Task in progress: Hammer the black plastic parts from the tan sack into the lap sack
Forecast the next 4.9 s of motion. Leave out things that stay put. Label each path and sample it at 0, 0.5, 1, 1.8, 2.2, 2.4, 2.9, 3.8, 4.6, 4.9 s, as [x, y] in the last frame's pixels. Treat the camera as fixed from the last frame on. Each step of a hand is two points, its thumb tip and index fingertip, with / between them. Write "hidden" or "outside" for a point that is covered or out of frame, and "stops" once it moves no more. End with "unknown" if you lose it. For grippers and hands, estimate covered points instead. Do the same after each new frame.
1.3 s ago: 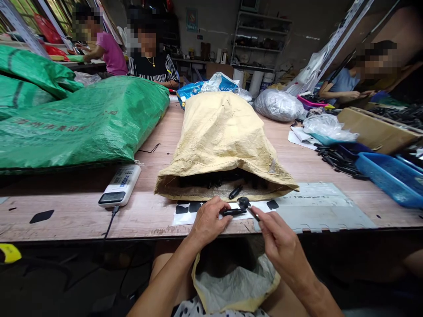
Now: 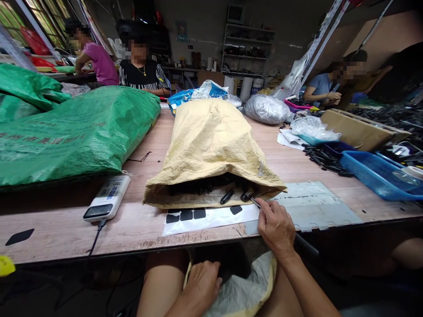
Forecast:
small mallet with black handle: [257, 205] [257, 205] [262, 203] [234, 217] [249, 205] [251, 204] stops
black plastic part: [227, 196] [227, 197] [223, 213] [219, 214] [221, 215] [222, 216] [224, 215] hidden hidden hidden
left hand: [217, 281]/[220, 271] [228, 202]/[225, 198] [220, 218]/[222, 213] [221, 219]/[222, 215] [220, 220]/[221, 214] [219, 221]/[221, 215] [224, 215]/[223, 218] [211, 266]/[221, 259] unknown
right hand: [264, 211]/[257, 199] [263, 211]/[258, 199] [263, 208]/[257, 195] [242, 225]/[232, 208] [253, 208]/[248, 199] [255, 205]/[250, 198] stops

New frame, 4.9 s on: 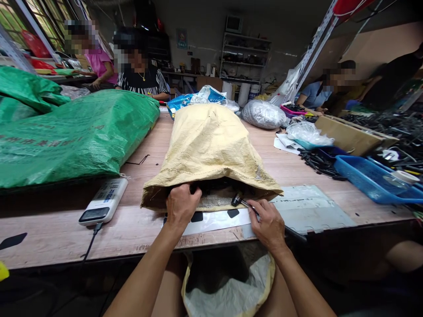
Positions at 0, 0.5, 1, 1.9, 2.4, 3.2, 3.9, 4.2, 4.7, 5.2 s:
small mallet with black handle: [251, 209] [250, 207] [246, 217] [246, 212] [254, 209] stops
black plastic part: [193, 188] [221, 215] [221, 214] [222, 215] [220, 217] hidden hidden hidden hidden hidden
black plastic part: hidden hidden hidden hidden hidden hidden hidden [194, 193] [209, 215] [224, 216]
left hand: [198, 189]/[195, 188] [218, 220]/[222, 215] [219, 220]/[221, 214] [218, 221]/[221, 215] [215, 223]/[219, 216] [224, 283]/[228, 272] [210, 203]/[211, 202] [198, 195]/[195, 191] [207, 220]/[208, 214] [220, 223]/[221, 216]
right hand: [252, 208]/[248, 202] [252, 208]/[248, 200] [252, 222]/[243, 208] [249, 218]/[242, 205] [254, 209]/[251, 202] stops

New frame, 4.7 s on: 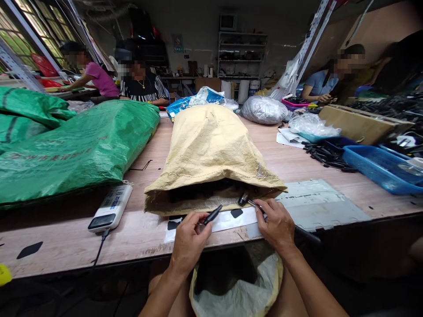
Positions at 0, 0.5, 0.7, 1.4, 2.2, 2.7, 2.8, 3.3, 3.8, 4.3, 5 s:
small mallet with black handle: [258, 208] [257, 206] [258, 204] [244, 220] [278, 216] stops
black plastic part: [211, 216] [227, 216] [229, 216] [225, 218] [224, 221] [225, 217] [226, 219] [229, 224] stops
left hand: [209, 221]/[210, 216] [223, 223]/[224, 216] [223, 223]/[224, 216] [222, 224]/[225, 218] [223, 227]/[225, 218] [226, 226]/[228, 213] [226, 226]/[230, 216] [227, 228]/[231, 220] [222, 226]/[226, 223] stops
right hand: [259, 208]/[255, 201] [259, 207]/[255, 200] [262, 208]/[255, 197] [252, 229]/[239, 213] [235, 227]/[226, 213] [227, 224]/[223, 217] [229, 225]/[227, 221] [236, 228]/[238, 230] [231, 228]/[238, 234] [232, 228]/[241, 233] [232, 232]/[244, 232]

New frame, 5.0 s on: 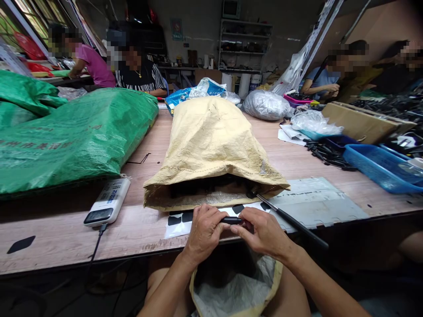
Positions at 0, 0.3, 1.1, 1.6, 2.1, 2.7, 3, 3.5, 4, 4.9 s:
small mallet with black handle: [282, 213] [282, 213] [282, 213] [282, 213] [282, 213] [282, 213] [272, 207] [273, 205] [265, 209] [242, 222]
black plastic part: [231, 220] [229, 220] [232, 219] [232, 222] [249, 263] hidden hidden hidden hidden hidden
left hand: [227, 223]/[230, 219] [226, 223]/[228, 219] [225, 216]/[229, 218] [225, 216]/[228, 223] [223, 215]/[225, 219] [210, 188]/[209, 188] [206, 177]/[203, 175] [219, 214]/[221, 210] [225, 214]/[225, 210] [225, 216]/[226, 212]
right hand: [234, 228]/[246, 228] [234, 223]/[242, 229] [236, 226]/[242, 225] [232, 229]/[240, 226] [244, 268]/[257, 269] [258, 227]/[261, 233] [272, 207]/[271, 201] [272, 205]/[270, 202] [269, 215]/[265, 212] [255, 233]/[242, 215]

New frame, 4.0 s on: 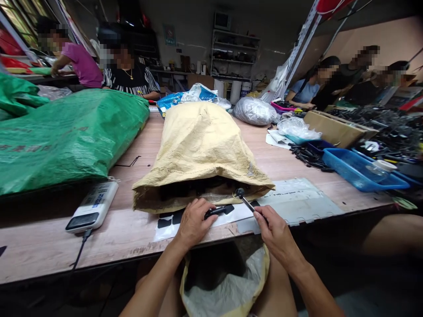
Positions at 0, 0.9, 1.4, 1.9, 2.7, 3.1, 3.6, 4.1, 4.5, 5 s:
small mallet with black handle: [252, 209] [231, 220] [249, 203] [251, 204] [249, 204] [249, 203] [249, 204] [249, 204] [252, 204] [242, 214]
black plastic part: hidden hidden hidden hidden hidden hidden [189, 187] [219, 211] stops
left hand: [215, 216]/[216, 211] [215, 217]/[216, 213] [212, 218]/[214, 213] [212, 218]/[213, 213] [211, 275]/[217, 263] [217, 213]/[217, 213] [197, 186]/[194, 188] [215, 216]/[216, 212] stops
right hand: [256, 214]/[252, 212] [242, 231]/[231, 215] [255, 209]/[250, 200] [249, 203]/[250, 203] [249, 203]/[250, 202] [248, 203]/[250, 202] [248, 202]/[250, 202] [248, 203]/[250, 202] [250, 204]/[249, 204] [246, 221]/[238, 206]

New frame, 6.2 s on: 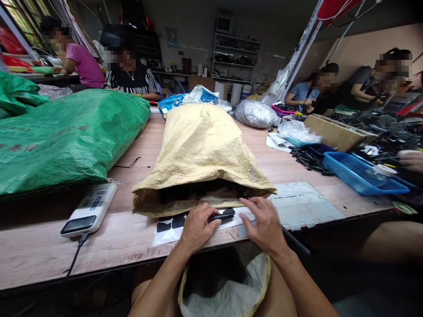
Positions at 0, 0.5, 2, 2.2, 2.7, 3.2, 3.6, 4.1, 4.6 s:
small mallet with black handle: [268, 220] [274, 224] [274, 224] [274, 224] [274, 224] [274, 224] [274, 224] [276, 226] [259, 208]
left hand: [218, 220]/[220, 216] [216, 215]/[218, 215] [217, 211]/[217, 210] [215, 206]/[212, 202] [204, 190]/[200, 188] unknown
right hand: [244, 213]/[241, 200] [221, 218]/[224, 218] [241, 199]/[241, 192] [241, 200]/[241, 193] [244, 200]/[242, 193] [244, 201]/[242, 193] [246, 200]/[244, 193] [250, 202]/[250, 198] [262, 203]/[256, 201]

